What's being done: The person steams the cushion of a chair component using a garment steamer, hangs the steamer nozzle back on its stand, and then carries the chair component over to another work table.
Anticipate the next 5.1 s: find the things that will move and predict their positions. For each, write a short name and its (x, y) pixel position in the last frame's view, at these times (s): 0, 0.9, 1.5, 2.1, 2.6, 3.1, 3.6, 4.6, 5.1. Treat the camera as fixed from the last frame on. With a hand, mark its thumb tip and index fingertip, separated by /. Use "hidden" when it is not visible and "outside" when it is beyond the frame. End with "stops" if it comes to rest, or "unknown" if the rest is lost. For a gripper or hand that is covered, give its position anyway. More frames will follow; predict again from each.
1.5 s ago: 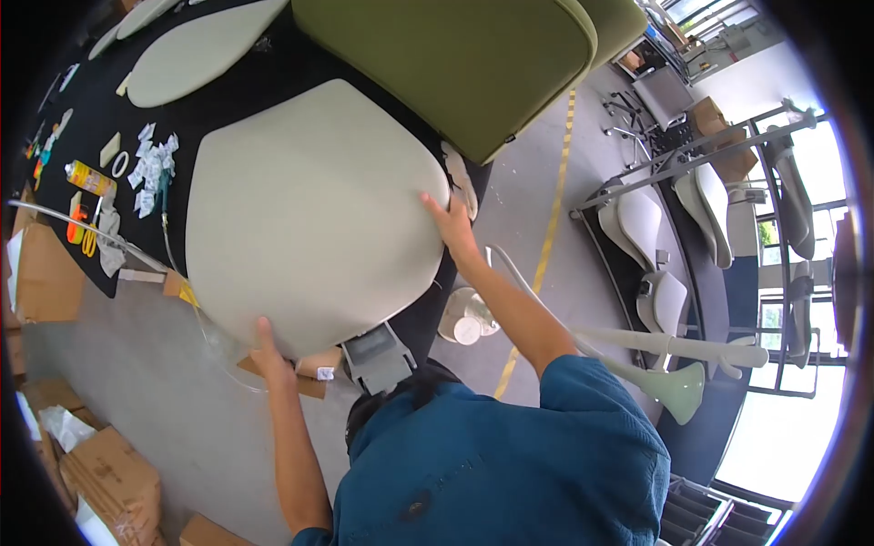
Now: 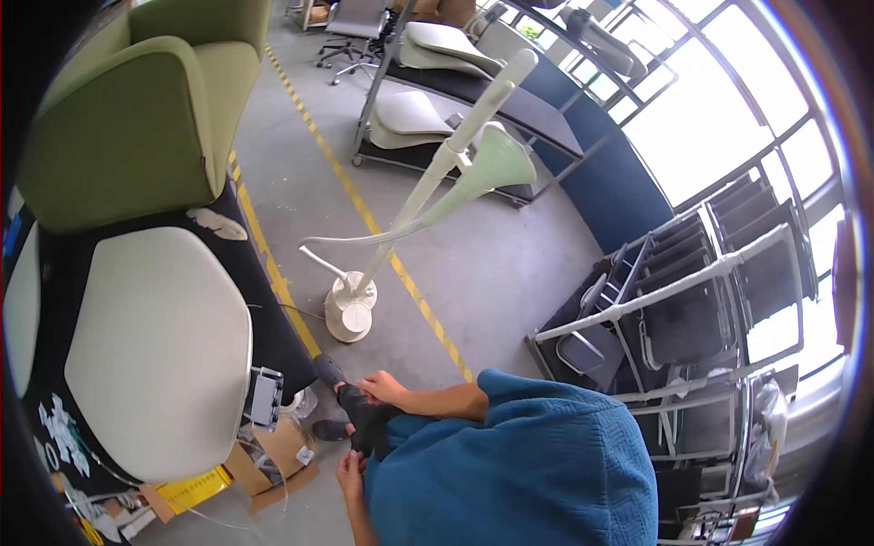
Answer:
pale green garment steamer nozzle: (489, 169) (489, 169) (489, 169) (489, 169) (489, 169) (489, 169) (480, 171) (465, 140) (131, 25)
left hand: (352, 452)/(352, 449) (401, 438)/(398, 440) (448, 425)/(444, 414) (463, 422)/(454, 416) (467, 415)/(453, 413) (466, 419)/(452, 418) (417, 428)/(406, 426) (365, 443)/(355, 441) (293, 294)/(236, 279)
right hand: (355, 382)/(364, 395) (478, 367)/(475, 371) (485, 380)/(481, 383) (487, 375)/(485, 384) (492, 362)/(491, 372) (450, 353)/(446, 347) (416, 220)/(427, 204) (376, 229)/(376, 209) (243, 134)/(211, 143)

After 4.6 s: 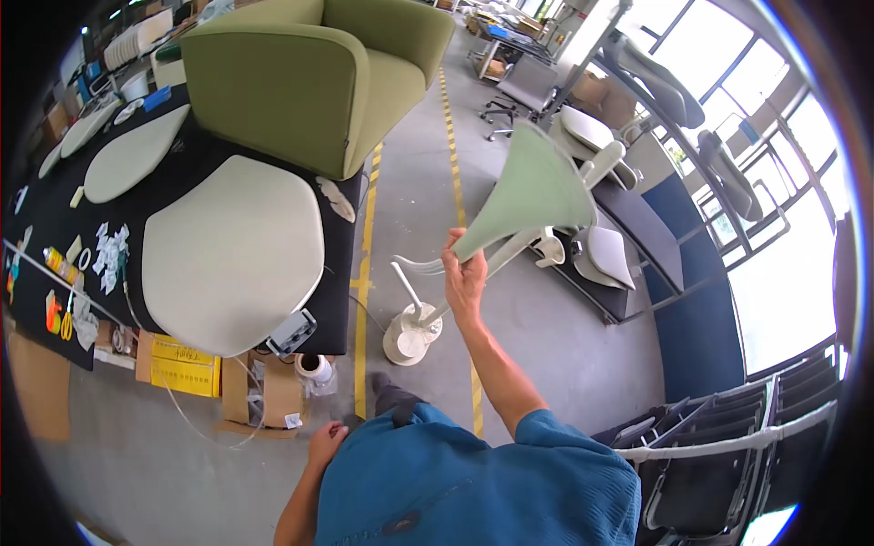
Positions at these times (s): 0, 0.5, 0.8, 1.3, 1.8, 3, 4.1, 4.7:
light grey cushioned chair component with metal bracket: (234, 257) (234, 257) (234, 257) (234, 257) (234, 257) (228, 257) (203, 248) (208, 250)
pale green garment steamer nozzle: (522, 194) (324, 35) (266, 46) (253, 63) (296, 54) (201, 115) (193, 163) (230, 152)
left hand: (346, 430)/(340, 425) (357, 255)/(325, 225) (346, 209)/(341, 205) (342, 202)/(336, 194) (176, 302)/(158, 295) (226, 341)/(227, 342) (188, 342)/(186, 346) (186, 339)/(185, 347)
right hand: (444, 249)/(451, 234) (369, 128)/(350, 126) (312, 124)/(292, 131) (304, 152)/(310, 122) (354, 121)/(361, 98) (255, 115)/(256, 111) (236, 159)/(235, 159) (273, 154)/(270, 152)

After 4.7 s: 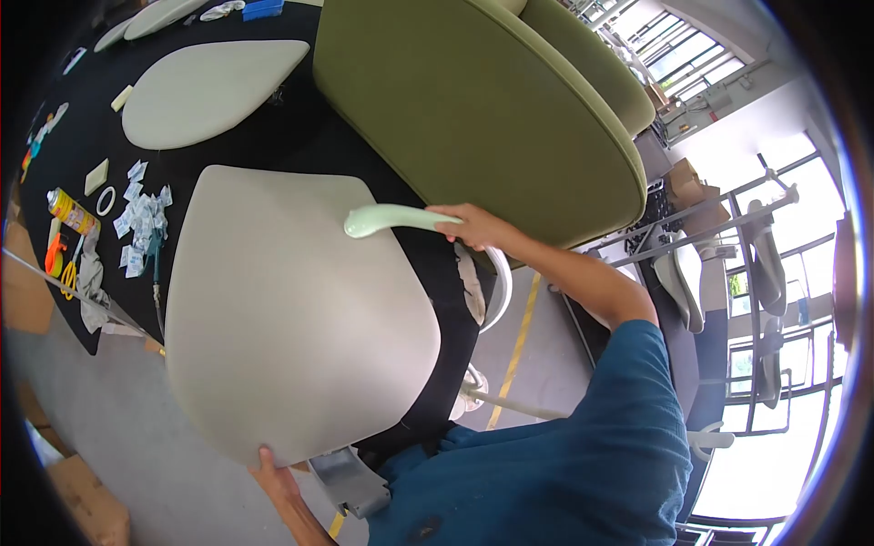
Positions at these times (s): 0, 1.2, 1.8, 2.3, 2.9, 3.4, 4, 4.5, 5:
light grey cushioned chair component with metal bracket: (298, 314) (300, 324) (293, 331) (301, 319) (319, 315) (316, 320) (310, 331) (309, 339) (307, 343)
pale green garment steamer nozzle: (388, 217) (378, 264) (255, 222) (251, 191) (296, 171) (298, 200) (288, 363) (306, 361) (332, 317)
left hand: (264, 448)/(247, 430) (263, 447)/(248, 431) (254, 445)/(241, 428) (268, 438)/(251, 425) (277, 439)/(260, 428) (269, 436)/(249, 420) (225, 440)/(236, 412) (208, 453)/(229, 406) (211, 455)/(221, 410)
right hand: (438, 227)/(428, 211) (436, 284)/(421, 259) (309, 247)/(303, 225) (313, 208)/(308, 191) (331, 197)/(330, 179) (343, 227)/(335, 206) (381, 371)/(350, 339) (395, 370)/(366, 342) (410, 336)/(390, 303)

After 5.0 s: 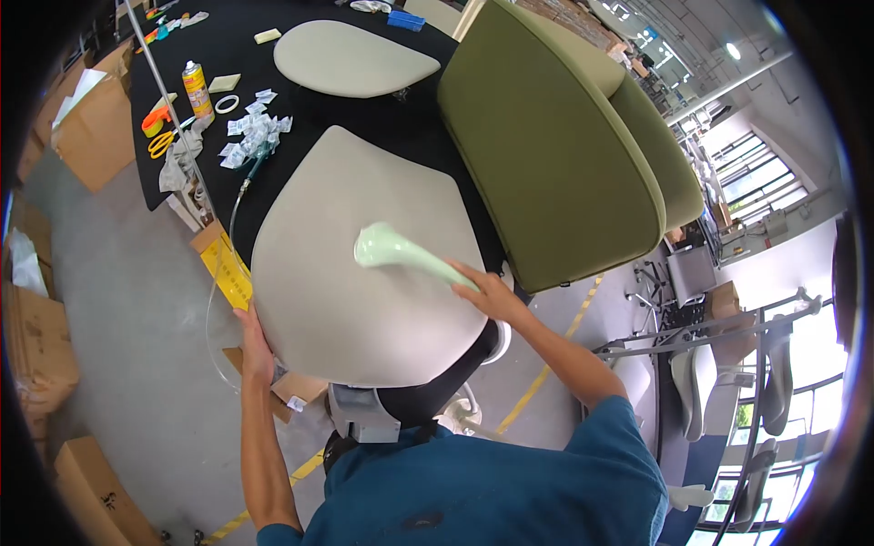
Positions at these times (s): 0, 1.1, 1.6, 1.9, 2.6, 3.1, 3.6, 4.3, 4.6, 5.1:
light grey cushioned chair component with metal bracket: (369, 262) (376, 261) (381, 269) (376, 273) (371, 276) (364, 275) (365, 276) (374, 281) stops
pale green garment steamer nozzle: (399, 251) (436, 262) (482, 221) (476, 310) (320, 295) (372, 336) (385, 367) (479, 354) (473, 366) (438, 283)
left hand: (233, 308)/(261, 287) (268, 326)/(266, 308) (269, 332)/(276, 315) (262, 333)/(276, 315) (231, 335)/(272, 311) (233, 353)/(281, 331) (232, 358)/(281, 336) (252, 362)/(288, 343) stops
right hand: (454, 290)/(448, 260) (486, 298)/(480, 271) (505, 256)/(506, 242) (506, 361)/(512, 333) (378, 355)/(374, 317) (420, 394)/(419, 363) (432, 419)/(428, 395) (488, 414)/(503, 391) (482, 427)/(497, 404) (481, 325)/(484, 300)

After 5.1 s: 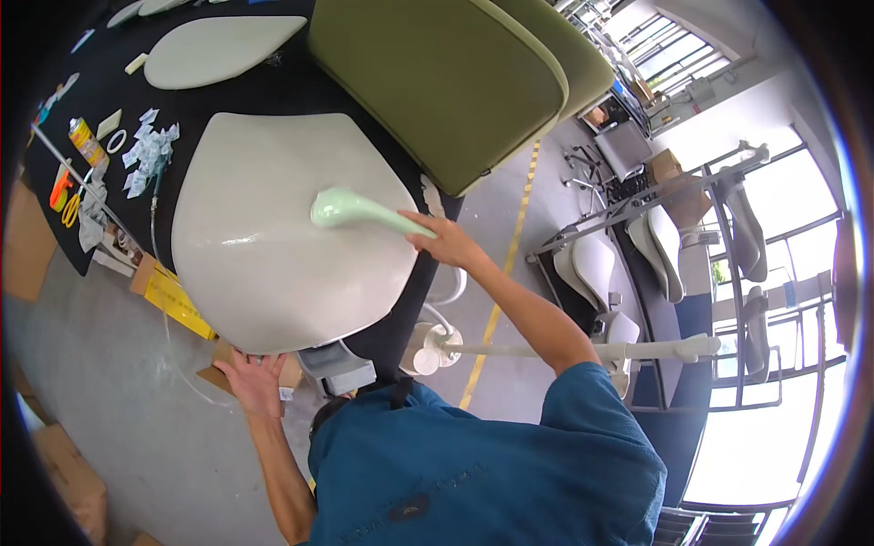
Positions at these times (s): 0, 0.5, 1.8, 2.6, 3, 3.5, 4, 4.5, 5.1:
pale green garment steamer nozzle: (355, 210) (324, 176) (344, 258) (375, 212) (254, 138) (367, 113) (256, 94) (366, 107) (422, 247)
left hand: (211, 361)/(235, 329) (212, 365)/(237, 332) (206, 369)/(246, 337) (209, 367)/(242, 339) (215, 365)/(244, 337) (215, 365)/(242, 340) (219, 367)/(243, 342) (219, 365)/(238, 343) (213, 332)/(234, 321)
right hand: (411, 236)/(406, 211) (383, 189)/(379, 171) (400, 302)/(396, 267) (434, 245)/(424, 217) (303, 173)/(294, 156) (401, 137)/(394, 129) (293, 130)/(286, 121) (389, 134)/(388, 123) (459, 296)/(460, 264)

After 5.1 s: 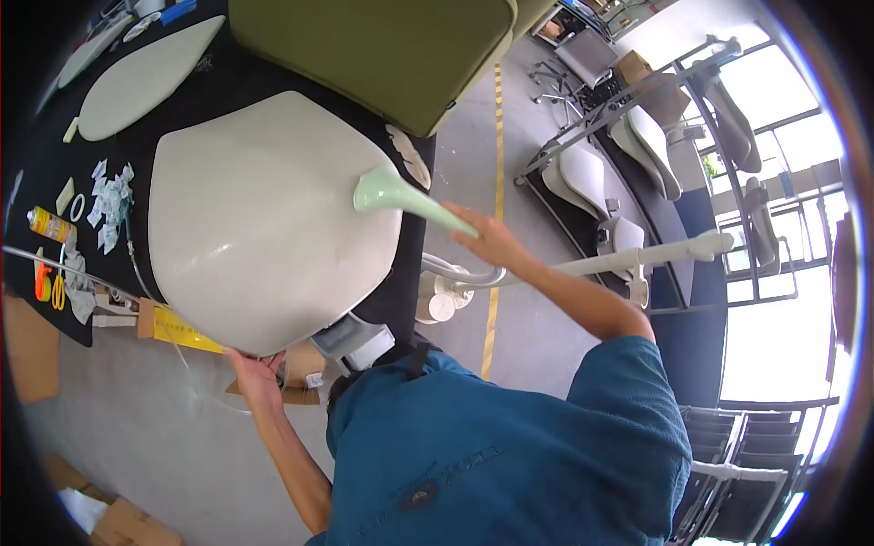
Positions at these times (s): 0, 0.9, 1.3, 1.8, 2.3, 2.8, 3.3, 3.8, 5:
light grey cushioned chair component with metal bracket: (273, 221) hidden hidden hidden (287, 226) (284, 219) (280, 194) (190, 87) hidden
pale green garment steamer nozzle: (399, 197) (657, 300) (711, 313) (692, 304) (655, 296) stops
right hand: (453, 236)/(446, 204) (565, 348)/(573, 322) (622, 315)/(628, 309) (614, 291)/(627, 292) (583, 290)/(592, 285) (487, 268)/(480, 263) (372, 122)/(368, 145) (379, 41)/(345, 61) (435, 395)/(346, 163)

